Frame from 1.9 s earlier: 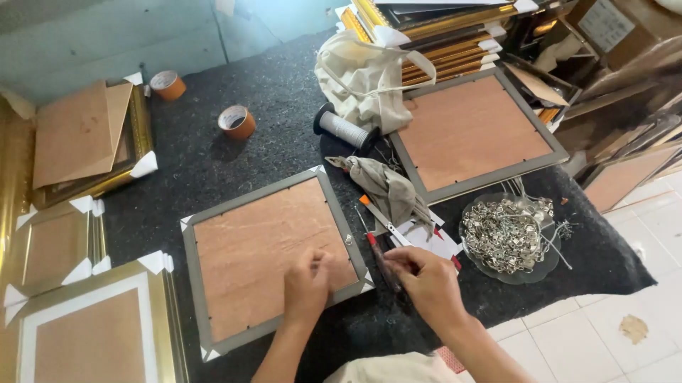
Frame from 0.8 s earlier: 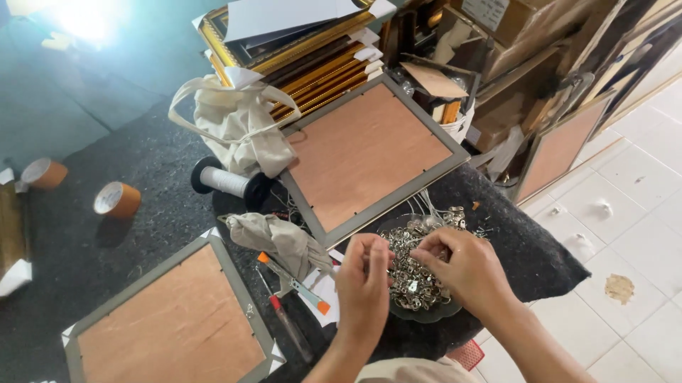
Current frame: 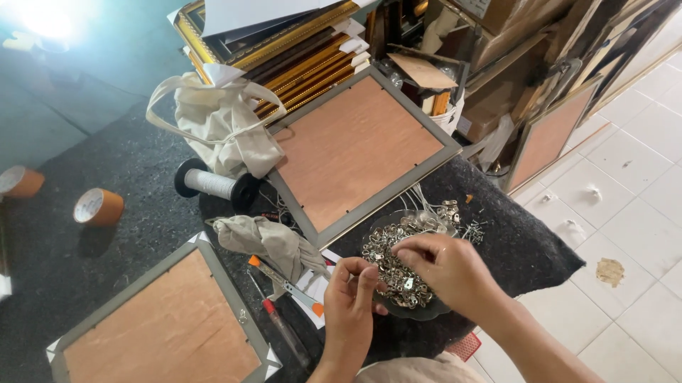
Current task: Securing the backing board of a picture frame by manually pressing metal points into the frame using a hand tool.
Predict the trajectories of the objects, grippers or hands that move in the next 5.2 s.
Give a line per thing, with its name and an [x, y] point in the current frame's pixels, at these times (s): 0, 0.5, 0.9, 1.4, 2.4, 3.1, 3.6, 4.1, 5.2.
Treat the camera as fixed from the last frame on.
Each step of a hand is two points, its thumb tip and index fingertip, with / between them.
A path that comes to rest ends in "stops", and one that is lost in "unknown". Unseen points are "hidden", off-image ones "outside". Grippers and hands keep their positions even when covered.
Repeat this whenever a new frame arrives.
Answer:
small metal ring hanger: [372, 272] [374, 271] [369, 269] [368, 289] outside [203, 377] [196, 370] [202, 368] [211, 372]
small screw: hidden hidden [398, 252] [373, 290] outside [231, 362] hidden hidden [213, 368]
left hand: [374, 267]/[374, 275] [374, 271]/[377, 272] [371, 278]/[371, 259] [371, 294]/[369, 289] outside [200, 382]/[204, 377] [192, 375]/[198, 371] [199, 374]/[204, 371] [211, 380]/[214, 381]
right hand: [400, 255]/[394, 250] [395, 264]/[397, 258] [399, 255]/[401, 251] [378, 295]/[373, 290] outside [231, 374]/[235, 363] [270, 353]/[265, 339] [253, 345]/[253, 340] [214, 373]/[219, 368]

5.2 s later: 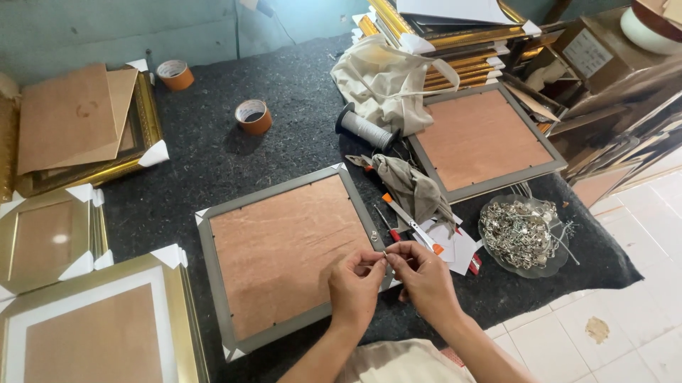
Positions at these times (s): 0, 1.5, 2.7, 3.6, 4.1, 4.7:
small metal ring hanger: [384, 255] [387, 255] [387, 254] [391, 254] [389, 255] [231, 275]
small screw: [386, 253] [389, 254] [389, 252] [392, 253] [390, 253] [233, 272]
left hand: [386, 261]/[386, 262] [388, 260]/[387, 260] [383, 257]/[385, 260] [386, 257]/[386, 261] [386, 259]/[387, 264] [230, 280]/[230, 277]
right hand: [390, 256]/[387, 256] [394, 254]/[388, 251] [392, 255]/[393, 245] [405, 243]/[400, 240] [396, 254]/[401, 241] [405, 267]/[403, 232]

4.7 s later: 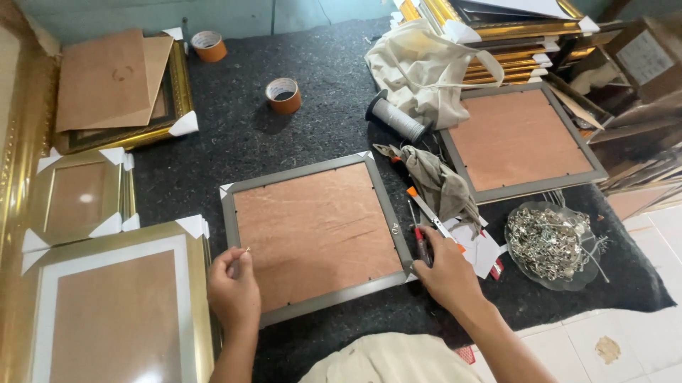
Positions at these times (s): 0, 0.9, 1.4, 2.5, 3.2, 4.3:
screwdriver with red and clear handle: [419, 235] [305, 286] [282, 297] [286, 289] [255, 267] [273, 278]
small metal ring hanger: [246, 251] [257, 269] [260, 271] [259, 274] stops
small screw: [248, 249] [257, 267] [260, 269] [260, 273] stops
left hand: [245, 256]/[245, 253] [251, 271]/[248, 262] [257, 274]/[261, 268] [259, 276]/[261, 276] [258, 272]/[261, 267] [257, 275]/[260, 268]
right hand: [420, 263]/[421, 228] [323, 299]/[298, 279] [303, 310]/[276, 291] [311, 306]/[290, 283] [257, 269]/[238, 247] [298, 272]/[300, 271]

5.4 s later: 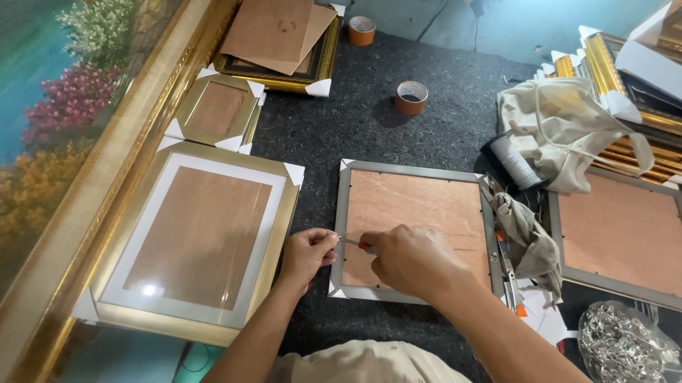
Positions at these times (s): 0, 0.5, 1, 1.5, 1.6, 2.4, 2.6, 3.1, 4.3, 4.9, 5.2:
screwdriver with red and clear handle: [362, 245] [352, 229] hidden hidden hidden [344, 234] [343, 233] [346, 229] [345, 227] [345, 230] [347, 223]
left hand: [335, 238]/[336, 234] [335, 237]/[336, 233] [335, 238]/[336, 235] [337, 248]/[328, 235] stops
right hand: [381, 261]/[370, 249] [363, 230]/[355, 232] [352, 217]/[373, 225] [349, 225]/[355, 223] [348, 219]/[357, 223] [348, 229]/[350, 223] [342, 227]/[354, 224] [352, 219]/[350, 223] [349, 218]/[355, 236] [344, 225]/[368, 230] [344, 200]/[375, 199]

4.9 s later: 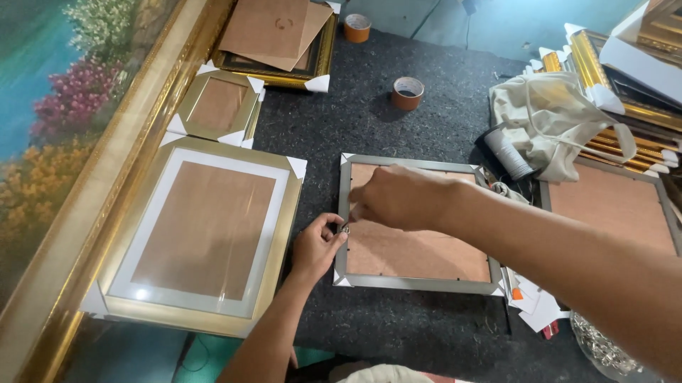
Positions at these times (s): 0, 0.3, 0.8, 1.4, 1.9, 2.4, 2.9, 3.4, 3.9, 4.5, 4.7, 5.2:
screwdriver with red and clear handle: [353, 215] [353, 209] [351, 207] [354, 205] [349, 206] [344, 210] [348, 213] [345, 210] [349, 207] [337, 213] [336, 220] [344, 208]
right hand: [353, 210]/[374, 215] [351, 187]/[380, 186] [345, 181]/[364, 191] [357, 168]/[365, 179] [364, 176]/[366, 180] [344, 197]/[344, 201] [360, 192]/[349, 205] [354, 184]/[335, 195] [347, 183]/[362, 192] [331, 194]/[343, 196] [345, 194]/[351, 196] [338, 196]/[348, 196]

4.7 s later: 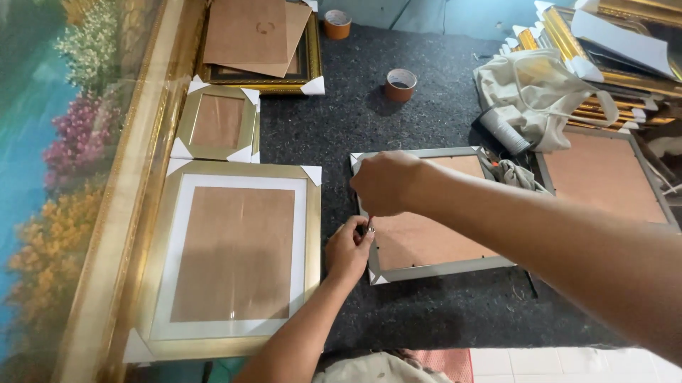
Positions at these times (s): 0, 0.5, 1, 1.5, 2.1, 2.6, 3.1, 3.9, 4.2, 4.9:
screwdriver with red and clear handle: [370, 219] [378, 207] [391, 207] [392, 203] [393, 210] [385, 212] [383, 214] [380, 212] [385, 211] [385, 215]
small screw: [370, 229] [375, 223] [391, 224] [390, 225] [390, 231] [386, 233] stops
left hand: [373, 236]/[372, 227] [378, 232]/[374, 224] [376, 235]/[362, 214] stops
right hand: [376, 193]/[380, 194] [371, 196]/[379, 194] [396, 192]/[394, 206] [407, 185]/[393, 190] [402, 192]/[388, 187] [376, 188]/[388, 190] [378, 206]/[375, 204] [377, 198]/[372, 200] [384, 198]/[399, 186] [379, 198]/[396, 193]

